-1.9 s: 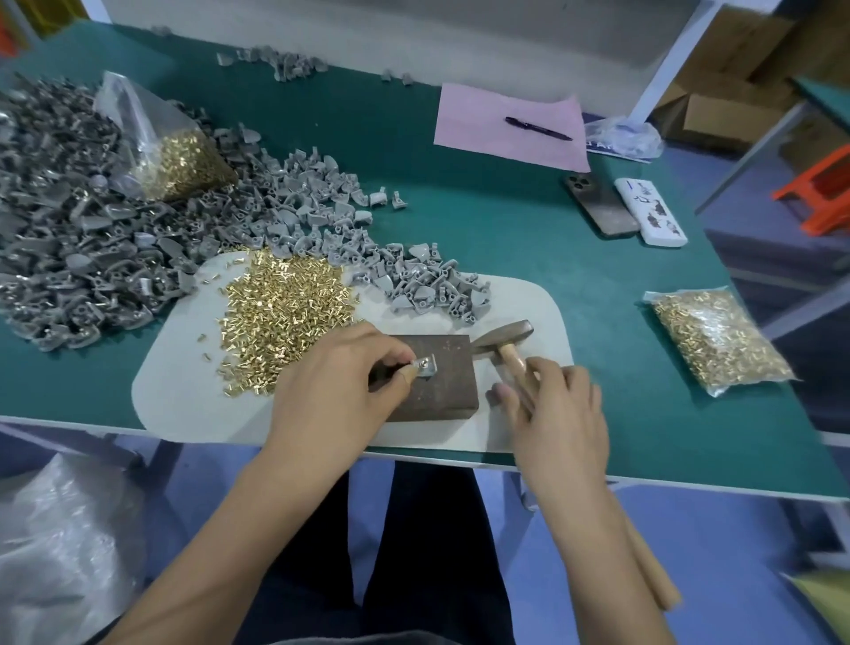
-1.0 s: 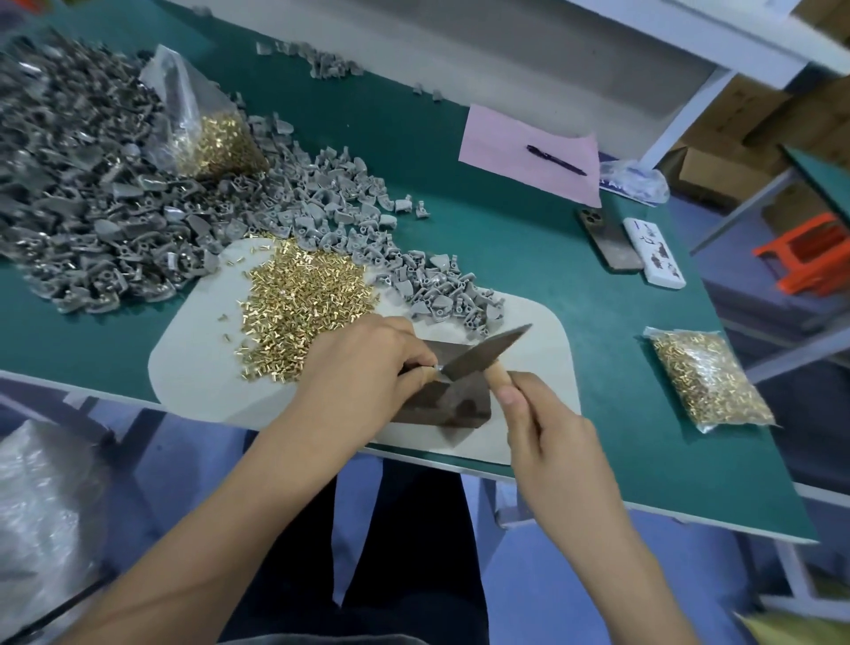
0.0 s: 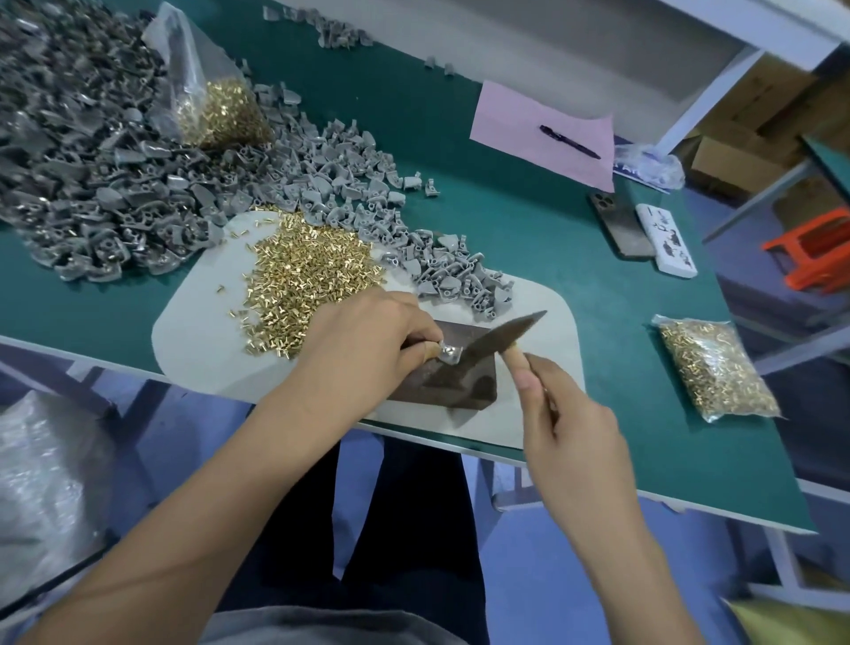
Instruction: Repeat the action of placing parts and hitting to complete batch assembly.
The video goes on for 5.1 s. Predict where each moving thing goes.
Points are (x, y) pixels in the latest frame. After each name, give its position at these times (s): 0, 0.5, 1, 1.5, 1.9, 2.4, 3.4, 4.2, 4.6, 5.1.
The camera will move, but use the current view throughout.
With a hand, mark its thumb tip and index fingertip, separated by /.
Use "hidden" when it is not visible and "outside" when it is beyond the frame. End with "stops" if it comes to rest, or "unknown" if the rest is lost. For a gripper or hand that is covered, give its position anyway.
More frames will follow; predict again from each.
wooden-handled hammer: (513, 352) (502, 344) (507, 347) (536, 329) (543, 334) (523, 365) (572, 424) stops
small gray plastic part: (449, 354) (450, 352) (450, 352) (449, 353) (451, 351) (422, 333) (148, 286) hidden hidden hidden
left hand: (446, 339)/(445, 333) (440, 342)/(437, 335) (435, 341)/(436, 337) (440, 342)/(438, 337) (440, 340)/(438, 336) (412, 342)/(404, 338) (138, 291)/(128, 296) (233, 293)/(232, 288) (419, 305)/(419, 303) (442, 291)/(434, 271)
right hand: (525, 372)/(508, 362) (515, 364)/(502, 352) (523, 364)/(512, 346) (553, 352)/(536, 331) (557, 360)/(547, 336) (505, 345)/(507, 318) (184, 270)/(185, 259) (296, 271)/(286, 258) (508, 316)/(504, 312) (517, 328)/(513, 327)

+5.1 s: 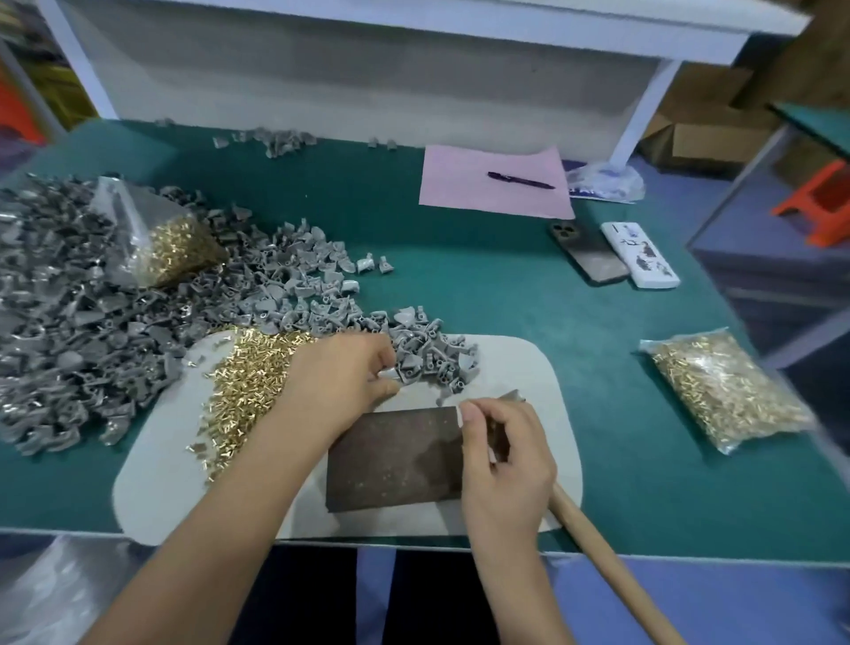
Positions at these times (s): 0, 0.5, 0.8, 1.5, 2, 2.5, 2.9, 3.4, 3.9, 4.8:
wooden-handled hammer: (563, 505) (563, 505) (563, 505) (563, 505) (563, 505) (563, 505) (563, 505) (563, 505) (500, 437) (402, 422)
small gray plastic part: hidden (385, 425) (397, 460) (379, 452) (374, 451) (380, 448) (377, 444) (377, 442) (387, 449) (386, 449)
left hand: (402, 374)/(391, 355) (392, 430)/(395, 433) (400, 460)/(405, 453) (371, 456)/(374, 442) (373, 448)/(364, 441) (370, 449)/(365, 442) (364, 449)/(369, 438) (370, 446)/(370, 434) (377, 442)/(376, 433) (377, 454)/(376, 436)
right hand: (473, 407)/(469, 407) (477, 409)/(467, 397) (444, 417)/(442, 422) (380, 435)/(384, 436) (383, 428)/(387, 431) (388, 441)/(387, 436) (388, 438)/(387, 441) (400, 441)/(387, 445) (505, 447)/(530, 433) (428, 427)/(425, 420)

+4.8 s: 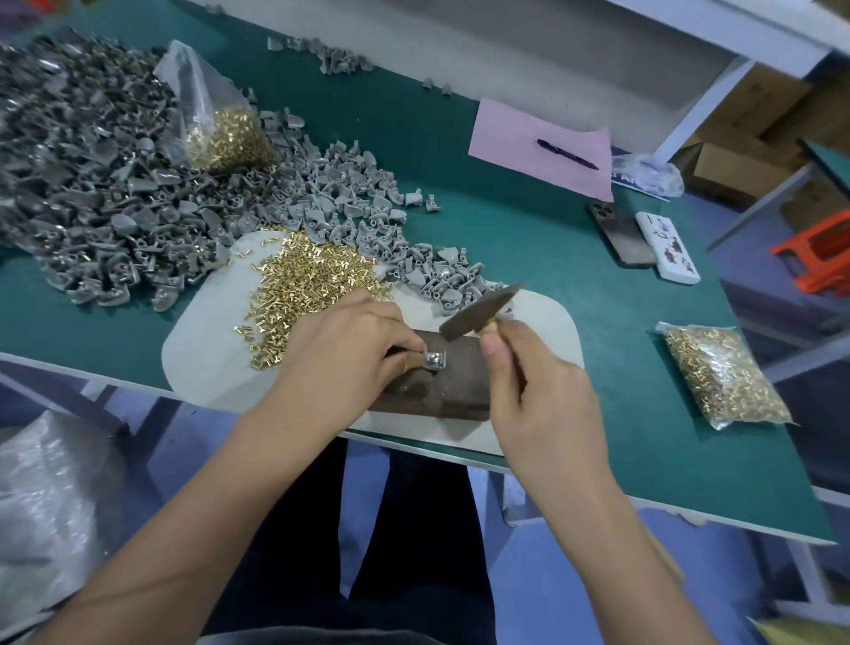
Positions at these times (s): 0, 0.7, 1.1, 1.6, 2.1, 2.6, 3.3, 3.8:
wooden-handled hammer: (486, 321) (478, 342) (473, 347) (529, 298) (477, 353) (545, 367) (514, 379) (514, 379)
small gray plastic part: (434, 360) (432, 362) (429, 362) (434, 363) (429, 362) (434, 346) (204, 329) hidden
left hand: (428, 362)/(425, 348) (429, 356)/(425, 345) (427, 354)/(423, 345) (428, 352)/(424, 347) (428, 355)/(428, 346) (418, 351)/(417, 350) (191, 337)/(187, 335) (156, 304)/(153, 309)
right hand: (494, 337)/(483, 336) (487, 355)/(479, 337) (481, 362)/(478, 339) (539, 318)/(526, 300) (484, 368)/(478, 351) (565, 404)/(556, 357) (262, 332)/(257, 328) (222, 314)/(236, 321)

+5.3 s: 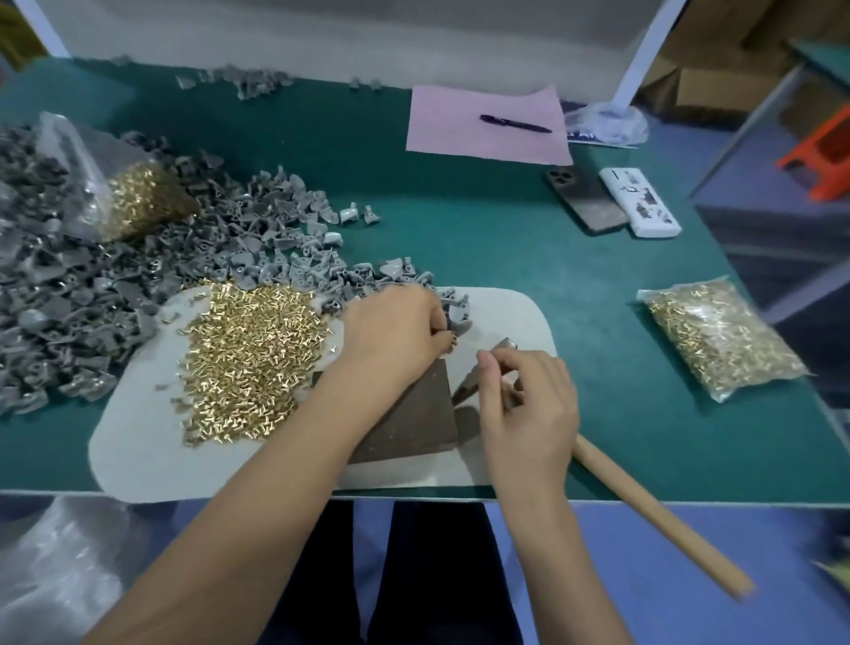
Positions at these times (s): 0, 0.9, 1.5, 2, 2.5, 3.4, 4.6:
wooden-handled hammer: (587, 453) (587, 453) (587, 453) (587, 453) (507, 370) (411, 377) (544, 391)
small gray plastic part: hidden (370, 412) (361, 408) (362, 414) (375, 411) (376, 412) (341, 416)
left hand: (452, 327)/(438, 329) (358, 416)/(366, 399) (358, 411)/(352, 410) (356, 411)/(356, 402) (363, 413)/(365, 402) (367, 407)/(367, 398) (325, 423)/(333, 415)
right hand: (491, 356)/(487, 364) (412, 401)/(409, 404) (392, 424)/(382, 415) (377, 406)/(369, 412) (517, 377)/(518, 371) (424, 390)/(421, 374) (357, 417)/(348, 411)

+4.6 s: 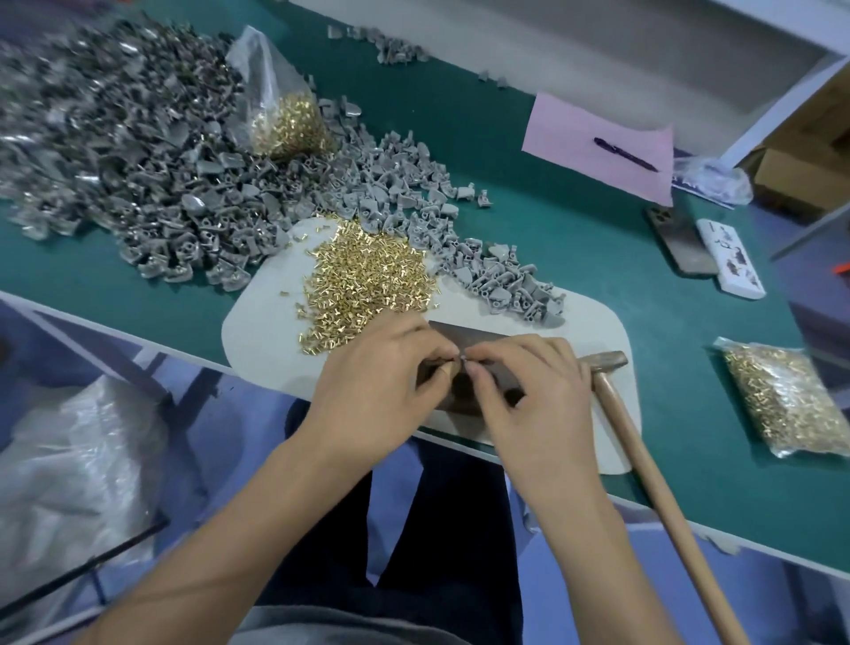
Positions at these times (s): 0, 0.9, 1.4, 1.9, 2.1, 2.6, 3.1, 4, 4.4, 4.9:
small gray plastic part: (461, 362) (215, 287) hidden hidden hidden hidden hidden hidden hidden hidden
small gray plastic part: hidden hidden hidden hidden hidden hidden hidden (494, 336) (481, 355) (477, 362)
left hand: (447, 363)/(453, 359) (200, 289)/(200, 295) (195, 262)/(191, 269) (286, 285)/(286, 289) (386, 291)/(383, 296) (515, 294)/(519, 281) (500, 299)/(501, 292) (504, 316)/(494, 329) (484, 362)/(473, 350) (472, 360)/(477, 362)
right hand: (473, 367)/(468, 359) (284, 296)/(282, 292) (295, 285)/(308, 268) (340, 275)/(340, 274) (455, 292)/(447, 279) (570, 348)/(566, 347) (571, 355)/(567, 355) (549, 367)/(547, 365) (516, 364)/(516, 355) (482, 350)/(476, 347)

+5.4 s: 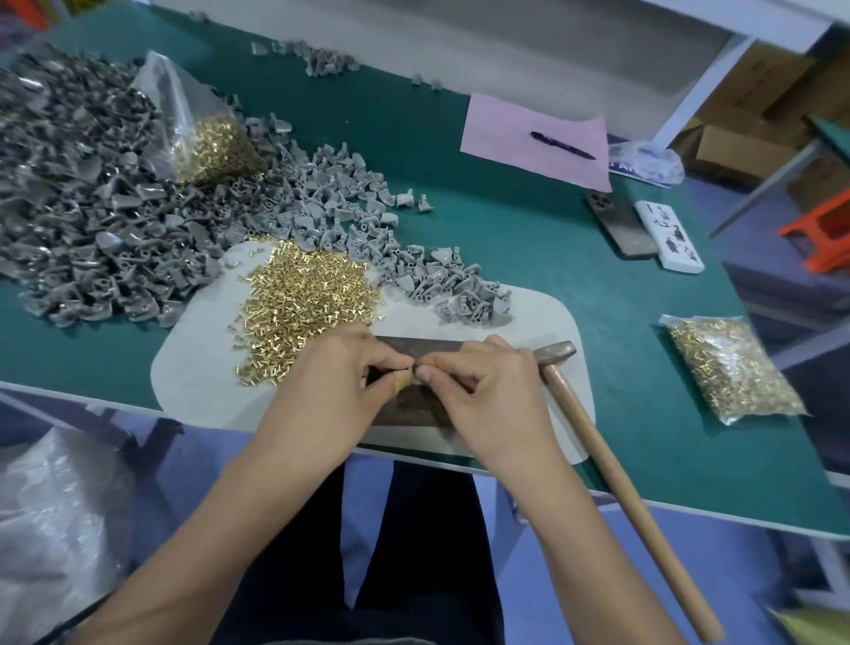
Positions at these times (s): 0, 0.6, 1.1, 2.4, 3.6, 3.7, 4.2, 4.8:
wooden-handled hammer: (574, 410) (574, 410) (574, 410) (570, 363) (544, 311) (499, 343) (537, 341) (521, 354)
small gray plastic part: (414, 375) (417, 375) (419, 373) (449, 355) (457, 354) (456, 356) (456, 353) (448, 356)
left hand: (415, 375)/(424, 364) (411, 373)/(421, 362) (409, 374)/(404, 382) (439, 348)/(438, 341) (449, 346)/(447, 345) (446, 346)/(445, 344) (446, 343)/(447, 338) (431, 359)/(434, 354)
right hand: (419, 366)/(409, 372) (418, 368)/(414, 365) (424, 368)/(412, 370) (582, 383)/(584, 388) (553, 338)/(530, 322) (516, 359)/(500, 345) (547, 361)/(531, 343) (488, 353)/(486, 332)

